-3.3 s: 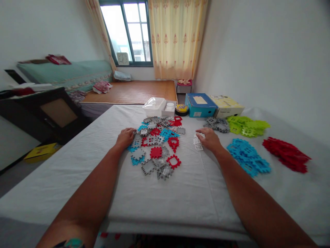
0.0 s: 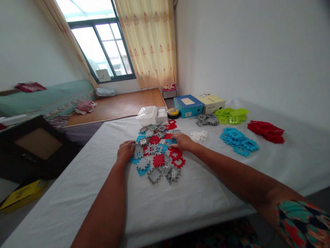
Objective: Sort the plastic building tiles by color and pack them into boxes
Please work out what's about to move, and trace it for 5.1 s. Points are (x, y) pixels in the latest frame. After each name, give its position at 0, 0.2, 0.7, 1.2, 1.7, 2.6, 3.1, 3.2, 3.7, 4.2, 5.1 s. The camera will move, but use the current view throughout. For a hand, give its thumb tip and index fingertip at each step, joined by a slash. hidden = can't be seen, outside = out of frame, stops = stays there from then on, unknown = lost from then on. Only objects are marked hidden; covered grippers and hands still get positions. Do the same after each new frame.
blue tile with holes: (170, 142) (181, 140) hidden hidden hidden hidden hidden hidden hidden hidden hidden
solid blue square tile: (163, 148) (163, 148) (163, 148) (167, 146) (205, 129) (225, 140) stops
red cut-out tile: (175, 154) (175, 154) (175, 154) (175, 154) (175, 154) (178, 155) (193, 140) (210, 128) (270, 120) hidden hidden
small red cut-out tile: hidden hidden hidden hidden hidden hidden (178, 151) (178, 151) (178, 151) (178, 150) (278, 120)
left hand: (132, 146)/(135, 142) (132, 145)/(135, 142) (137, 145)/(139, 140) (139, 145)/(142, 141) stops
right hand: (171, 146)/(172, 141) (181, 144)/(179, 137) (213, 133)/(213, 128) (170, 153)/(163, 144) (203, 134)/(205, 125) (181, 164)/(175, 152) (189, 148)/(188, 140) (206, 134)/(205, 127) (263, 119)/(269, 119) (178, 152)/(180, 148) (274, 121)/(279, 123)

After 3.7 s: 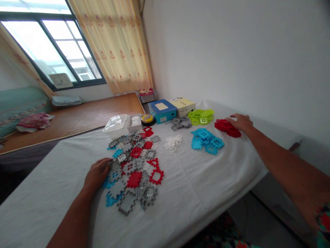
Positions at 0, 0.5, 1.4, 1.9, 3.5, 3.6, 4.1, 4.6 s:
small red cut-out tile: (154, 163) (154, 162) (236, 118) hidden hidden hidden hidden hidden
solid red square tile: (134, 180) (134, 180) (134, 180) (134, 180) (134, 180) (135, 182) (168, 147) hidden
right hand: (226, 118)/(231, 118) (154, 165)/(157, 159) (234, 119)/(238, 120) (175, 161)/(169, 153) (150, 171)/(144, 168) (135, 190)/(131, 180) (170, 151)/(165, 145) unknown

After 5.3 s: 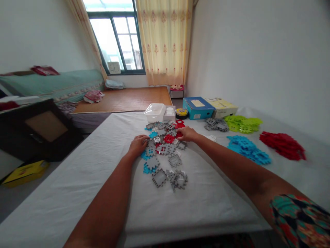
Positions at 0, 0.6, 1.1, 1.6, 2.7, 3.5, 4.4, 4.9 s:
small red tile: (179, 134) (261, 123) hidden hidden hidden hidden hidden hidden
red open frame tile: (160, 149) (160, 149) (160, 149) (160, 149) (160, 149) (162, 150) (186, 131) (283, 135)
right hand: (179, 139)/(178, 134) (256, 126)/(258, 123) unknown

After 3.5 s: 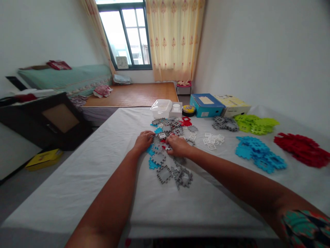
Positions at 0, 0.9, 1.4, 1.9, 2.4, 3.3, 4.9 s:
red open frame tile: (167, 147) (193, 129) (301, 139) hidden hidden hidden hidden
gray cut-out tile: hidden hidden (179, 146) (187, 145) (204, 127) hidden hidden
gray square tile: (180, 161) (180, 161) (180, 161) (180, 161) (180, 161) (180, 161) (180, 151)
right hand: (167, 152)/(166, 144) (189, 134)/(188, 126) (292, 138)/(301, 138) (198, 149)/(193, 140) (203, 130)/(202, 125) (191, 187)/(179, 170) (180, 157)/(178, 147)

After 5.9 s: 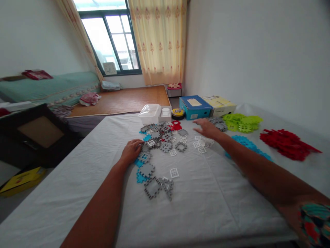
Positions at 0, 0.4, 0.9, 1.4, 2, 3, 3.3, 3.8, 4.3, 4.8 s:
gray round-hole tile: (181, 147) (181, 147) (189, 136) hidden hidden hidden hidden hidden hidden hidden
gray four-hole tile: (166, 147) (166, 147) (166, 147) (166, 147) (169, 148) (212, 120) (211, 119) hidden hidden hidden
gray square frame tile: (153, 188) (153, 188) (153, 188) (153, 188) (153, 188) (153, 188) (153, 188) (153, 188) (158, 169) (169, 155)
solid gray square tile: (147, 169) (147, 169) (147, 169) (147, 169) (147, 169) (147, 169) (147, 169) (147, 169) (150, 153) (149, 152)
right hand: (193, 130)/(194, 124) (180, 151)/(177, 144) (189, 140)/(185, 133) (190, 128)/(188, 124) (171, 154)/(165, 146) (211, 120)/(211, 117) (209, 121)/(209, 117) (180, 142)/(176, 138) (162, 177)/(155, 169) (171, 160)/(167, 151)

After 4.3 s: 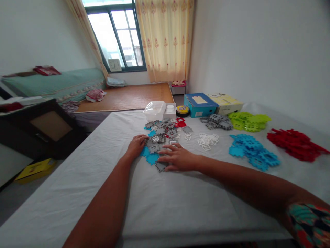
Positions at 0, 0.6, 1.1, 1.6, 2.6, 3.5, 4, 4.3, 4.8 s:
gray square frame tile: (162, 164) (173, 151) (195, 130) hidden hidden hidden hidden hidden hidden
gray triangle tile: (172, 183) (172, 183) (172, 183) (172, 183) (207, 121) hidden hidden hidden hidden
gray four-hole tile: (149, 152) (149, 152) (149, 152) (149, 152) (149, 152) (149, 152) (161, 152) (166, 154) (169, 153)
solid gray square tile: (154, 148) (153, 147) (153, 147) (153, 147) (153, 147) (153, 147) (157, 153) (162, 155) (165, 153)
right hand: (166, 171)/(159, 163) (175, 156)/(171, 146) (194, 134)/(194, 130) unknown

